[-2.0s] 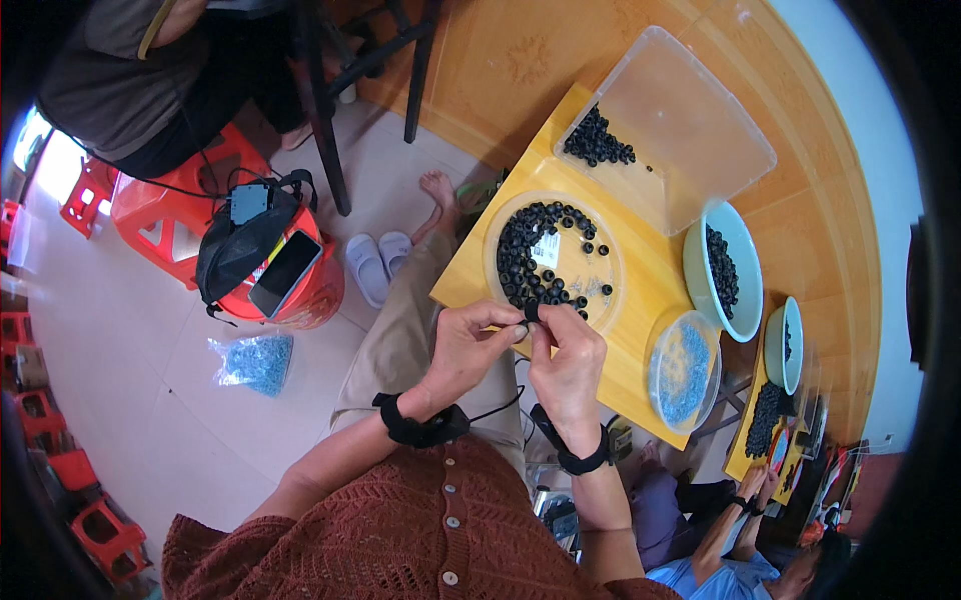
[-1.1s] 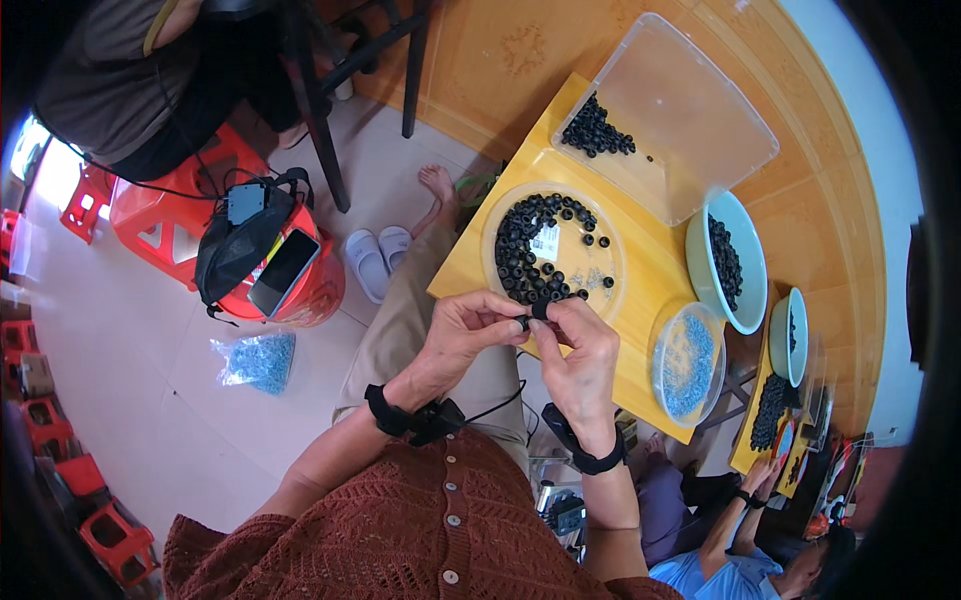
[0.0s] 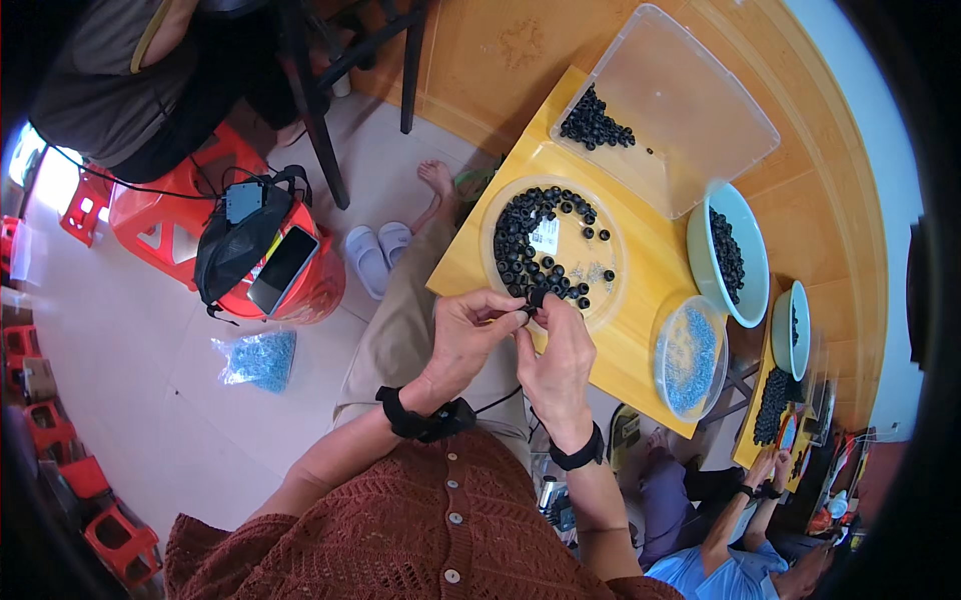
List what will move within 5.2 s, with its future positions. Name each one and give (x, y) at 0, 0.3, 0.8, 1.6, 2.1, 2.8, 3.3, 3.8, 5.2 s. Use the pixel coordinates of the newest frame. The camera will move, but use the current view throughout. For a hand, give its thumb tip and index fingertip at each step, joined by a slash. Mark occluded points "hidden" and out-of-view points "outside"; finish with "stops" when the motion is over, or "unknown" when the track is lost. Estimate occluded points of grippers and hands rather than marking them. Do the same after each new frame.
left hand: (520, 316)/(523, 304) (519, 317)/(518, 309) (509, 316)/(513, 304) (512, 325)/(516, 312) (514, 324)/(518, 315) (509, 313)/(510, 308) (507, 310)/(513, 299) (507, 317)/(514, 306) (513, 324)/(522, 333)
right hand: (534, 327)/(542, 299) (529, 324)/(528, 299) (525, 324)/(536, 304) (537, 322)/(535, 313) (537, 317)/(535, 309) (520, 323)/(519, 293) (521, 322)/(525, 288) (517, 324)/(530, 297) (518, 335)/(530, 314)

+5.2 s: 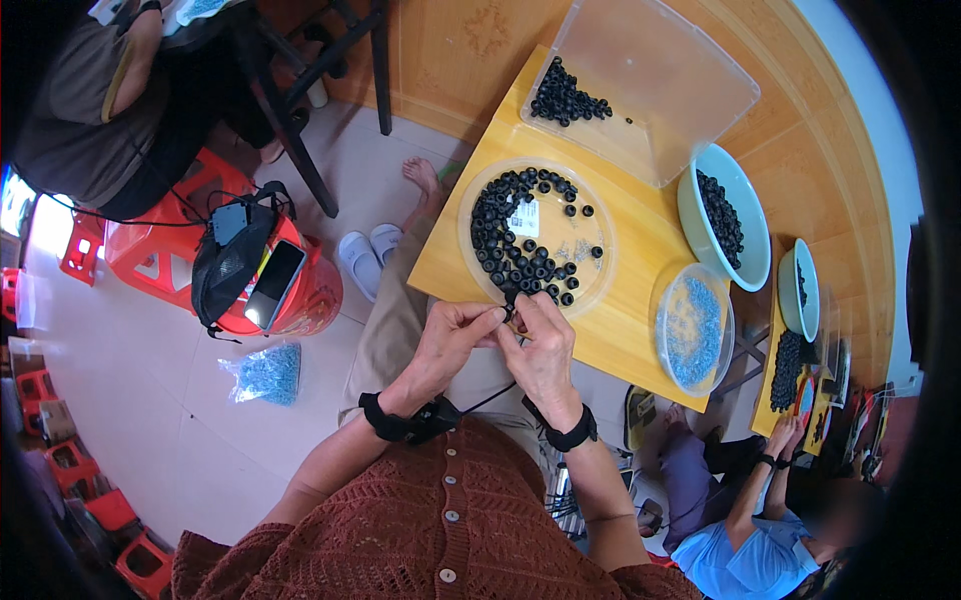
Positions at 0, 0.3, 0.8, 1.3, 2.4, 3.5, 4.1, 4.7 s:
left hand: (498, 312)/(510, 320) (496, 314)/(503, 334) (491, 313)/(502, 333) (476, 316)/(492, 319) (486, 331)/(496, 334) (471, 329)/(485, 331) (475, 328)/(488, 332) (547, 311)/(558, 315)
right hand: (505, 323)/(514, 301) (502, 329)/(511, 304) (498, 331)/(504, 310) (716, 258)/(725, 250) (682, 308)/(689, 303) (692, 302)/(693, 292) (679, 291)/(673, 282) (566, 328)/(570, 307)

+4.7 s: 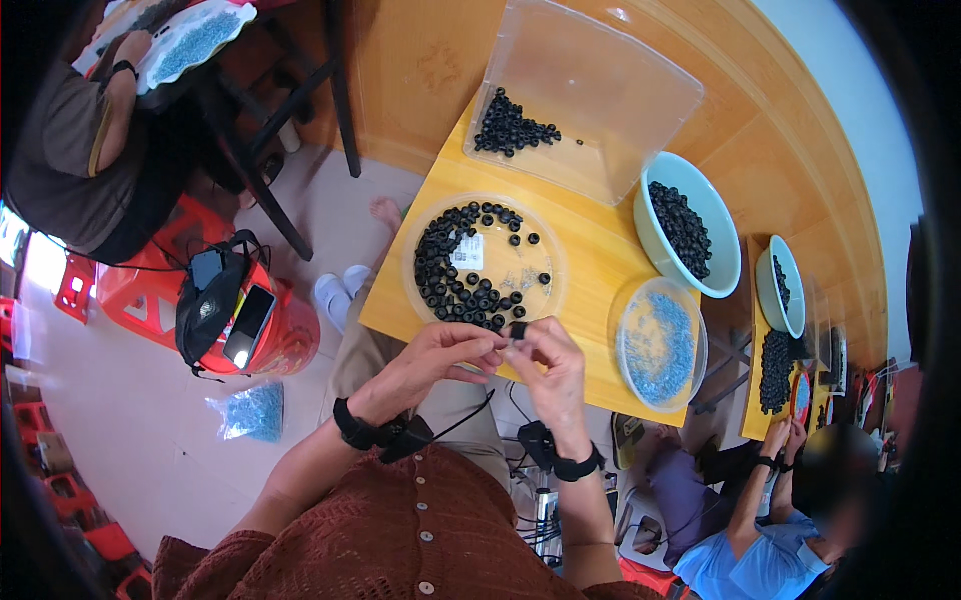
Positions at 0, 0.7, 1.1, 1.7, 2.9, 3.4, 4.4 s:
black plastic wheel: (544, 277) (544, 277) (542, 276) hidden (483, 337) (460, 357) (431, 339)
left hand: (486, 341)/(501, 343) (492, 356)/(498, 352) (541, 283)/(534, 270) (539, 284)/(538, 283) (480, 346)/(484, 329) (451, 364)/(458, 347) (428, 348)/(425, 328)
right hand: (509, 355)/(510, 334) (497, 368)/(504, 352) (527, 359)/(538, 349) (536, 357)/(542, 353) (503, 342)/(506, 329) (475, 356)/(486, 354) (718, 417)/(668, 332)

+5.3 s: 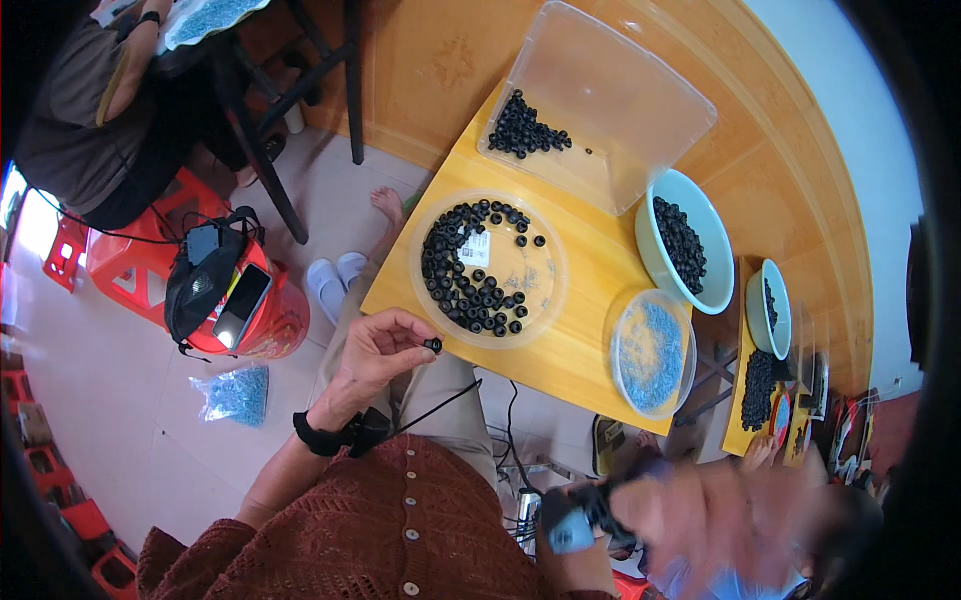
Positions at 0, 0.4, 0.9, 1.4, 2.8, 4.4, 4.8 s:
black plastic wheel: (432, 345) (426, 345) (418, 339) (437, 344) (455, 342) hidden hidden
left hand: (428, 357)/(428, 334) (422, 356)/(421, 335) (415, 352)/(415, 329) (434, 354)/(436, 335) (447, 347)/(455, 329) (450, 338)/(457, 324) (430, 338)/(442, 331)
right hand: (657, 391)/(630, 374) (511, 311)/(517, 304) (502, 304)/(506, 297) (525, 305)/(522, 296) (483, 344)/(486, 331) (521, 335)/(525, 311) (694, 263)/(708, 245)

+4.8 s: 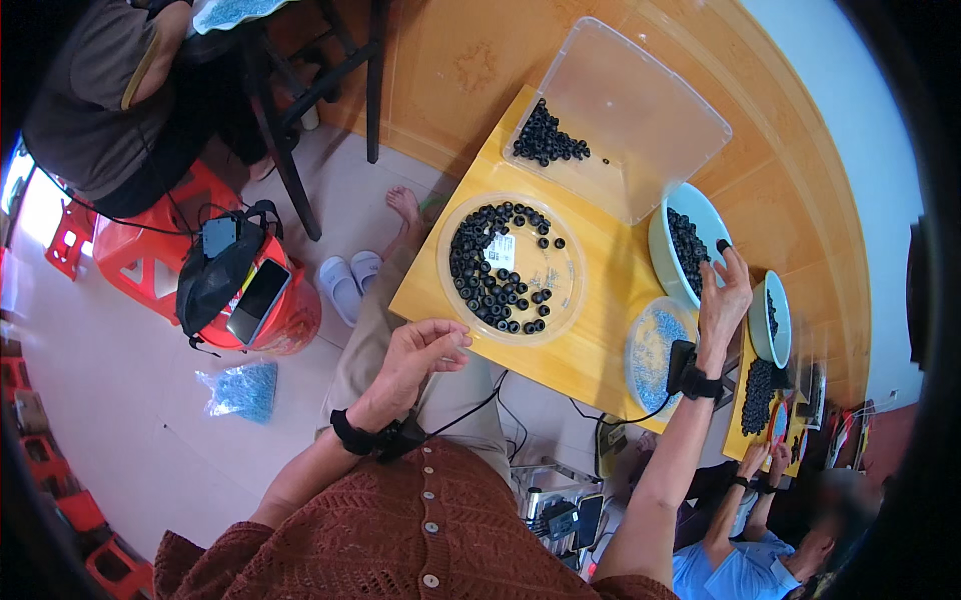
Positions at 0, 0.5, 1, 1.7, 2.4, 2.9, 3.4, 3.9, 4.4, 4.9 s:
black plastic wheel: hidden hidden (549, 294) (472, 357) (466, 354) (467, 355) (464, 353) stops
left hand: (456, 336)/(466, 330) (450, 339)/(458, 335) (459, 345)/(467, 339) (465, 357)/(477, 349) (460, 353)/(470, 347) (461, 353)/(471, 348) (457, 351)/(467, 345) (452, 350)/(463, 344) stops
right hand: (703, 269)/(716, 253) (551, 304)/(548, 290) (546, 302)/(544, 285) (572, 313)/(576, 298) (571, 301)/(574, 298) (559, 299)/(564, 289) (557, 305)/(560, 294) (558, 309)/(562, 298) (554, 313)/(559, 301) (561, 304)/(565, 302)

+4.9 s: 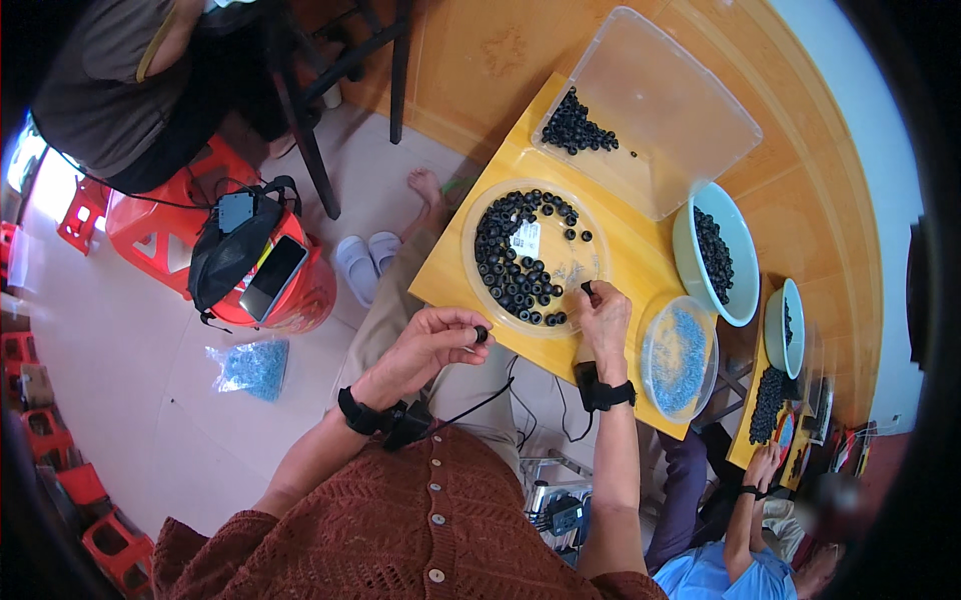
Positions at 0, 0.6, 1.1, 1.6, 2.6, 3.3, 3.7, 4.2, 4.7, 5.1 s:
black plastic wheel: (480, 334) (511, 323) (506, 324) (486, 311) (489, 320) stops
small black plastic piece: hidden hidden hidden hidden (567, 264) (559, 285) (545, 299) (510, 312) (506, 309) (503, 319)
left hand: (470, 333)/(485, 325) (501, 326)/(513, 309) (502, 333)/(510, 316) (479, 318)/(487, 303) (479, 326)/(490, 310) (481, 324)/(492, 307) (484, 321)/(494, 305) (483, 320)/(493, 305) (478, 318)/(487, 304) (483, 323)/(494, 309)
right hand: (583, 296)/(586, 294) (528, 322)/(524, 314) (516, 336)/(523, 326) (550, 237)/(553, 224) (576, 267)/(567, 251) (561, 293)/(560, 273) (554, 303)/(552, 284) (518, 318)/(521, 301) (517, 316)/(520, 302) (515, 324)/(518, 308)

